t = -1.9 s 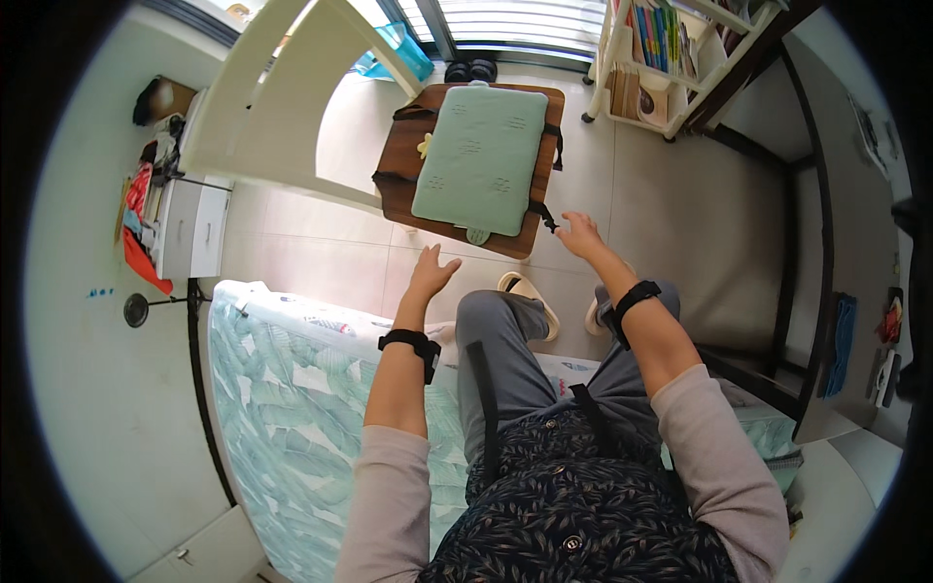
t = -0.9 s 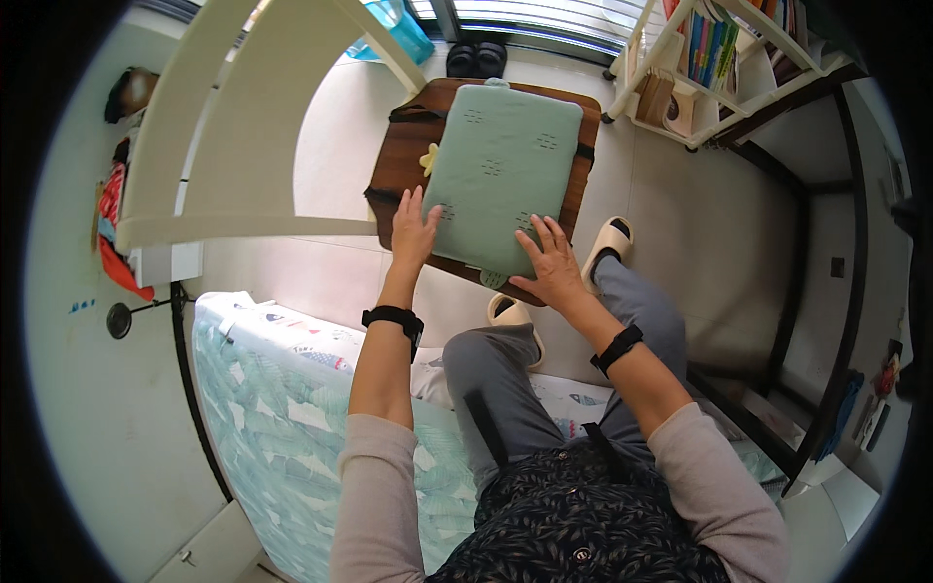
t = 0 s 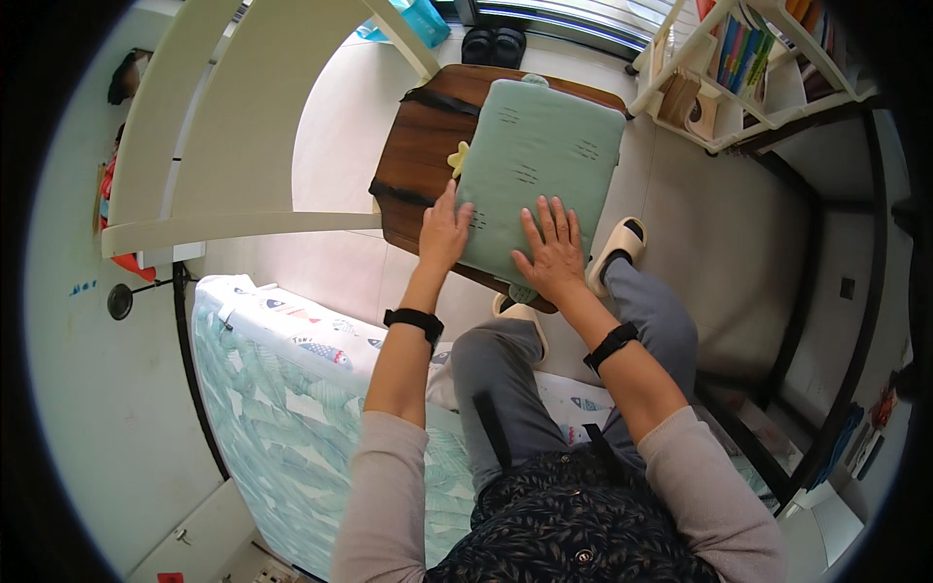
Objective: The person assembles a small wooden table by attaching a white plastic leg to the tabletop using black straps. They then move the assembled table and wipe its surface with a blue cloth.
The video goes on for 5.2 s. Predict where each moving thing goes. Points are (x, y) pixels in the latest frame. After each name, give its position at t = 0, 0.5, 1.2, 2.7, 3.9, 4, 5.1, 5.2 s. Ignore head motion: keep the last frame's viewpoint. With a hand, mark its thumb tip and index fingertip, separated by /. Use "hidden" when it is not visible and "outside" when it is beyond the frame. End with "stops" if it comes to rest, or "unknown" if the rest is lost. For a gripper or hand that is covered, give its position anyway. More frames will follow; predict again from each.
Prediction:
black buckle strap: (402, 194) (416, 200) (405, 201) (384, 243) (447, 253) (447, 254) (436, 274) (438, 280)
left hand: (471, 207)/(453, 179) (386, 191)/(389, 186) (403, 246)/(399, 233) (352, 248)/(366, 244) (401, 254)/(407, 244) (401, 254)/(408, 246) (427, 310)/(431, 272) (432, 314)/(437, 277)
right hand: (517, 252)/(526, 210) (521, 253)/(528, 210) (522, 250)/(528, 209) (522, 245)/(527, 205) (514, 354)/(514, 335) (514, 356)/(515, 336) (494, 333)/(487, 312) (485, 331)/(476, 306)

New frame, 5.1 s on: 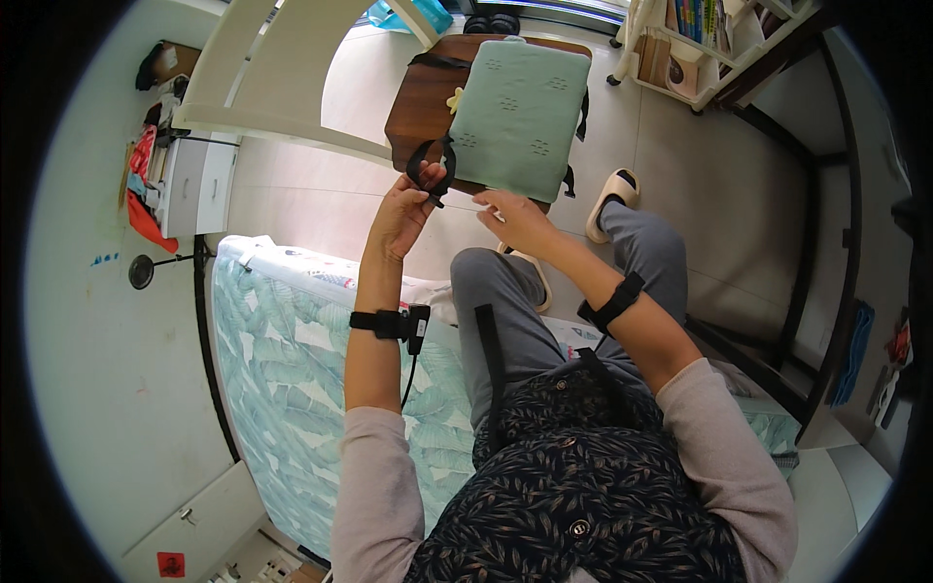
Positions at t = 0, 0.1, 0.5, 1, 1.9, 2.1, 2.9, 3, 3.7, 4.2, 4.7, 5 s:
black buckle strap: (432, 163) (433, 168) (426, 169) (397, 157) (390, 152) (402, 147) (407, 138) (404, 130) (400, 143) stops
left hand: (423, 192)/(429, 165) (428, 196)/(433, 168) (420, 199)/(420, 180) (345, 194)/(343, 174) (352, 176)/(352, 176) (376, 146)/(372, 144) (377, 131)/(373, 123) (376, 116)/(365, 110) (422, 146)/(424, 145) (467, 133)/(458, 110) (549, 189)/(521, 133) (541, 190)/(519, 130)
right hand: (481, 217)/(476, 202) (473, 211)/(465, 190) (455, 231)/(443, 198) (521, 205)/(513, 178) (532, 204)/(523, 172) (530, 204)/(523, 172) (531, 203)/(524, 173) (532, 204)/(524, 175) (530, 207)/(523, 179) (522, 205)/(519, 179) (564, 179)/(565, 159) (554, 180)/(562, 162)

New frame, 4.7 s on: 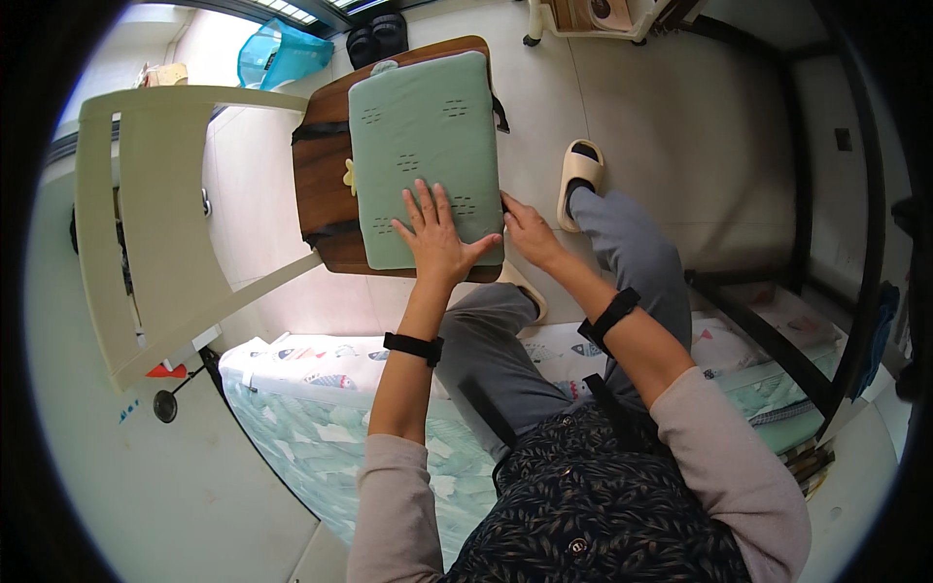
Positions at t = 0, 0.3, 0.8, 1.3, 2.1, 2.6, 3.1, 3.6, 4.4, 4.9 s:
black buckle strap: (332, 230) (327, 229) (508, 222) (507, 217) (359, 224) (367, 232) (461, 272) (466, 255) (370, 187) (352, 213)
left hand: (494, 236)/(437, 183) (486, 237)/(434, 180) (484, 240)/(433, 181) (490, 235)/(436, 179) (447, 252)/(443, 242) (454, 247)/(444, 236) (437, 282)/(442, 278) (430, 278)/(435, 271) (340, 254)/(333, 239) (348, 234)/(339, 233)
right hand: (508, 213)/(501, 187) (496, 221)/(500, 193) (524, 217)/(522, 216) (502, 213)/(500, 208) (493, 207)/(496, 207) (507, 210)/(507, 213) (511, 288)/(522, 284) (364, 272)/(347, 269) (453, 283)/(444, 280) (455, 287)/(444, 284)

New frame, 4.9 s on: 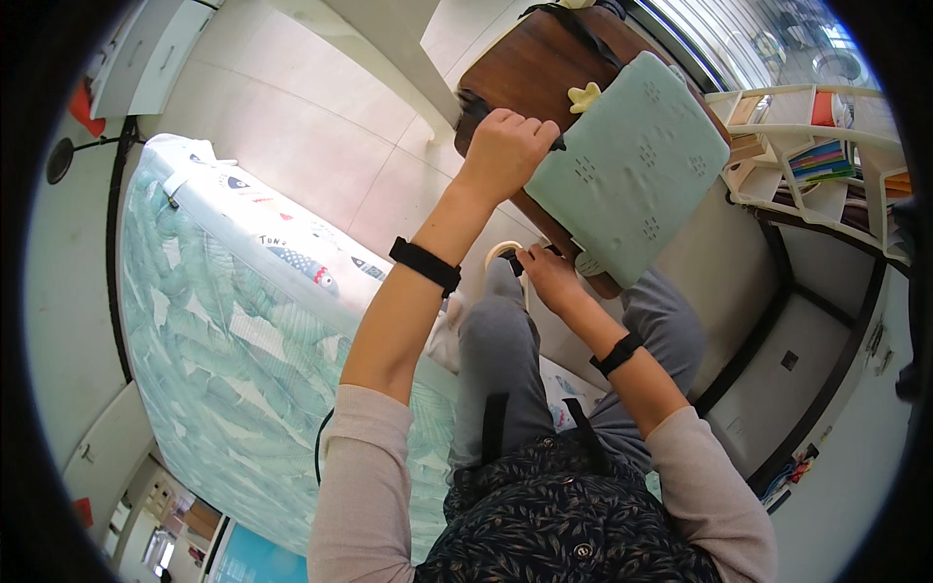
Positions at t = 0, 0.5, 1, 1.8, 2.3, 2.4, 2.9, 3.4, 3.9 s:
black buckle strap: (478, 111) (491, 141) (497, 133) (497, 140) (490, 141) (489, 141) (497, 137) (493, 139) (487, 133)
left hand: (539, 143)/(539, 135) (437, 151)/(429, 151) (438, 134)/(443, 139) (458, 155)/(464, 160) (443, 153)/(443, 155) (442, 155)/(440, 157) (467, 156)/(462, 153) (484, 176)/(486, 184) (494, 193)/(499, 205)
right hand: (535, 268)/(523, 255) (537, 272)/(524, 257) (534, 274)/(525, 263) (529, 270)/(518, 256) (541, 278)/(531, 269) (542, 279)/(533, 272) (531, 269)/(526, 251) (524, 257)/(530, 249) (541, 276)/(546, 267)

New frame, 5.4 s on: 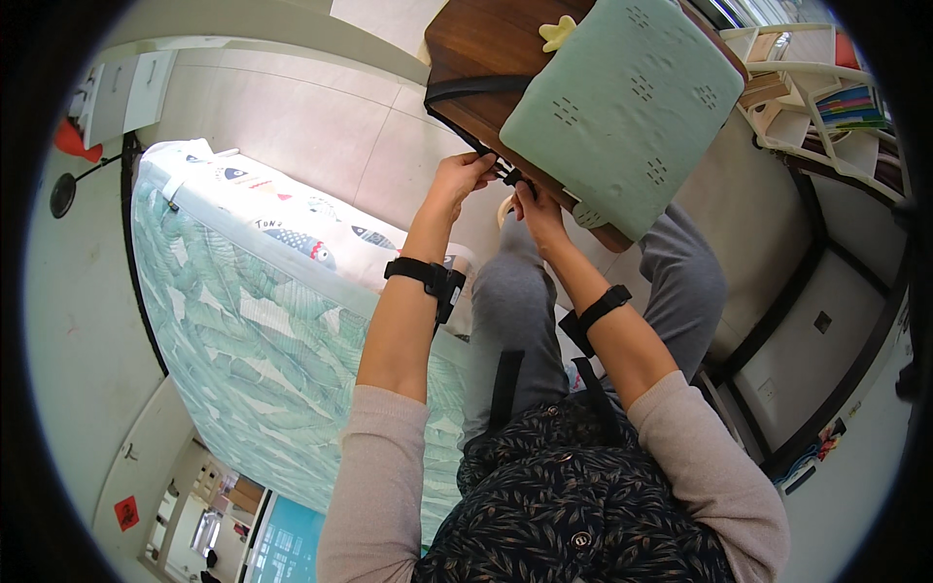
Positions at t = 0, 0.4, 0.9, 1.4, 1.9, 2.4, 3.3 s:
black buckle strap: (464, 90) (464, 90) (470, 96) (473, 103) (469, 95) (439, 93) (443, 70)
left hand: (493, 153)/(496, 163) (496, 152)/(498, 163) (505, 157)/(502, 167) (509, 163)/(502, 168) (430, 116)/(430, 108) (430, 102)/(433, 95) (440, 119)/(437, 104)
right hand: (517, 183)/(514, 184) (519, 180)/(516, 191) (519, 176)/(514, 188) (518, 169)/(512, 183) (487, 214)/(484, 194) (463, 91)/(465, 95) (462, 62)/(458, 50)

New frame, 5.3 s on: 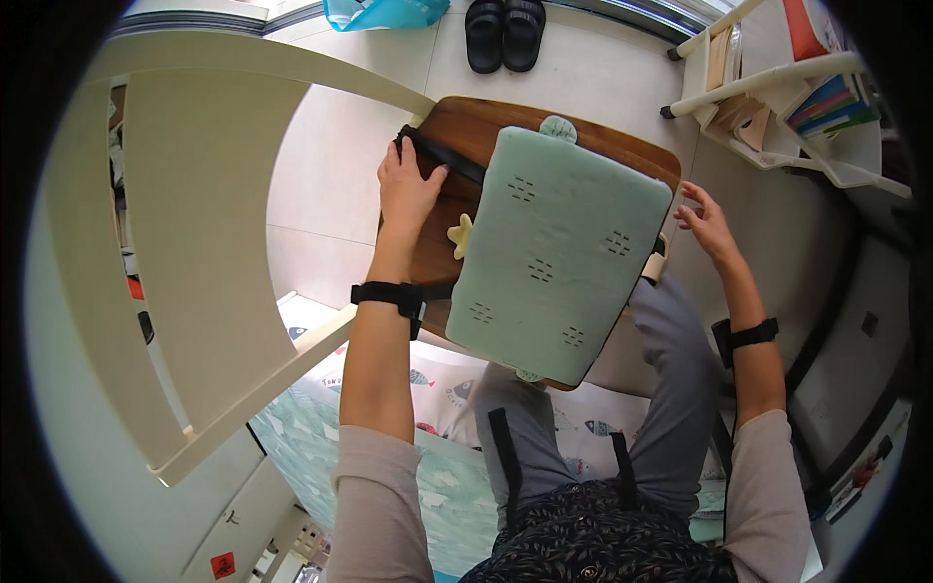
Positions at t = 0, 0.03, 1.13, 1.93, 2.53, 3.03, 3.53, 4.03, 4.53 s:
black buckle strap: (442, 156) (442, 156) (462, 113) (451, 108) (472, 98) (466, 128) (464, 122) (461, 124) (479, 97)
left hand: (439, 166)/(404, 138) (440, 166)/(405, 138) (454, 120)/(471, 126) (437, 142)/(431, 138) (482, 117)/(482, 97) (609, 132)/(595, 148) (587, 155)/(596, 163) (564, 164)/(571, 178) (599, 128)/(606, 130)
right hand: (680, 204)/(679, 185) (688, 202)/(688, 181) (485, 106)/(476, 95) (454, 67)/(453, 71) (662, 157)/(658, 172) (623, 204)/(608, 214) (615, 165)/(599, 173) (614, 177)/(594, 185) (608, 161)/(593, 156)

